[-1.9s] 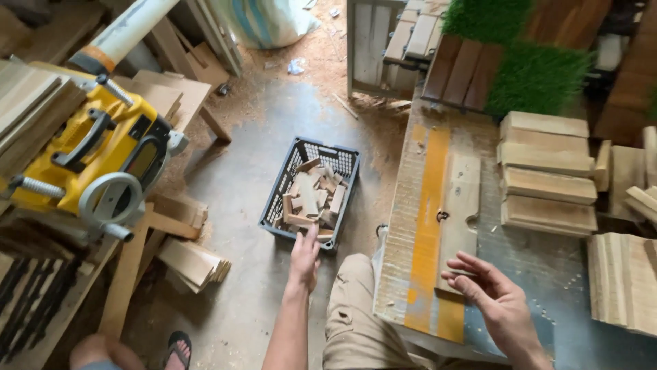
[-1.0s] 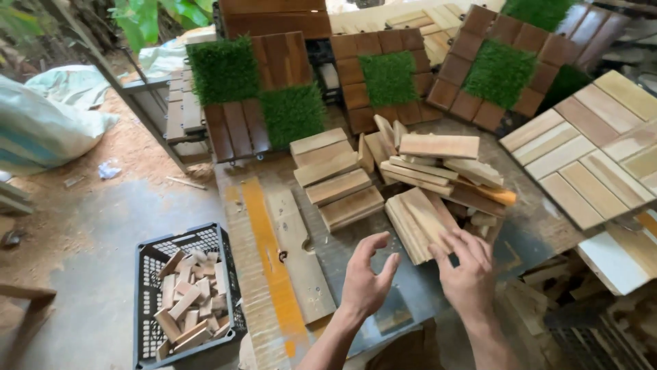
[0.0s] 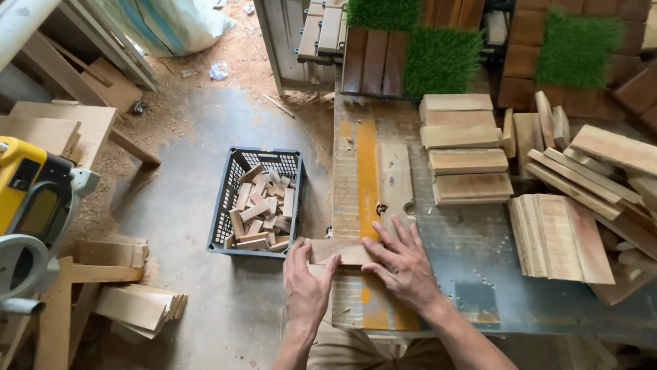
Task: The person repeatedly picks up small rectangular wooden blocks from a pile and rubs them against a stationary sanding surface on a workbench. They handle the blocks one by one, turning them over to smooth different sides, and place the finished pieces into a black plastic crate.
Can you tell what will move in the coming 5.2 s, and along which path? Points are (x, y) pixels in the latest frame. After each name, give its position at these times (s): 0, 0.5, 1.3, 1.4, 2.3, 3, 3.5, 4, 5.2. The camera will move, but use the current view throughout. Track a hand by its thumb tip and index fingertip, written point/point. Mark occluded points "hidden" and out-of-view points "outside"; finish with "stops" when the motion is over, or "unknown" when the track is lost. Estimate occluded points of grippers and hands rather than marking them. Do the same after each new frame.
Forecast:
small pale wooden block: (341, 252) (357, 216) (361, 160) (354, 155) (342, 271) (357, 214) (358, 196) (356, 167) (369, 264)
left hand: (335, 256)/(312, 245) (361, 228)/(354, 211) (350, 166)/(354, 152) (355, 163)/(346, 145) (327, 260)/(321, 246) (357, 228)/(350, 208) (357, 208)/(350, 189) (348, 168)/(352, 182) (341, 259)/(331, 229)
right hand: (365, 269)/(364, 238) (365, 229)/(365, 209) (373, 170)/(374, 150) (379, 172)/(382, 149) (360, 291)/(363, 256) (366, 232)/(365, 206) (365, 211)/(365, 185) (390, 188)/(401, 154) (404, 288)/(399, 253)

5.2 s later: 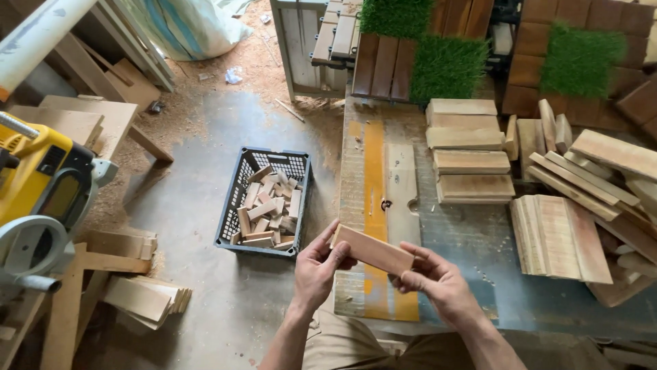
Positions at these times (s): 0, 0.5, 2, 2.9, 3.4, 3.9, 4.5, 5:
small pale wooden block: (373, 251) (362, 261) (473, 159) stops
small tan wooden block: (476, 186) (476, 186) (439, 189) (348, 246) (359, 212) (361, 201) (362, 197) (361, 195)
left hand: (346, 246)/(337, 219) (339, 280)/(328, 252) (433, 211)/(410, 177) (339, 260)/(327, 244) (357, 223)/(346, 206) (357, 210)/(346, 194) (357, 207)/(346, 191) (358, 204)/(346, 189)
right hand: (405, 278)/(401, 245) (404, 262)/(403, 257) (457, 217)/(470, 187) (369, 263)/(369, 233) (369, 226)/(369, 206) (370, 214)/(370, 193) (370, 210)/(369, 188) (370, 207)/(370, 186)

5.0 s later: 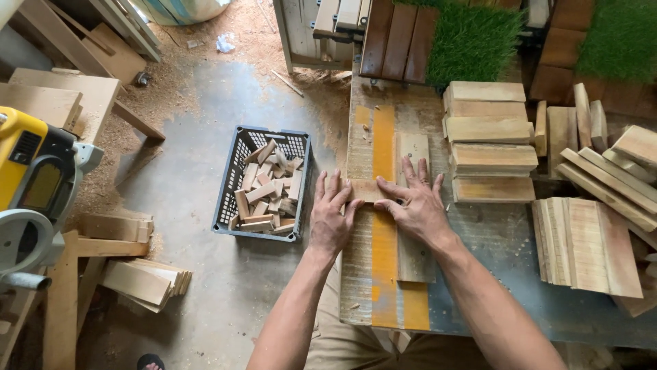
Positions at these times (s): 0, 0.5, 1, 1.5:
small tan wooden block: (368, 191) (366, 153) (363, 247) (361, 257)
left hand: (363, 201)/(351, 183) (359, 168)/(344, 136) (362, 240)/(343, 225) (360, 259)/(352, 232)
right hand: (376, 205)/(377, 181) (387, 162)/(388, 143) (374, 274)/(382, 234) (374, 273)/(373, 236)

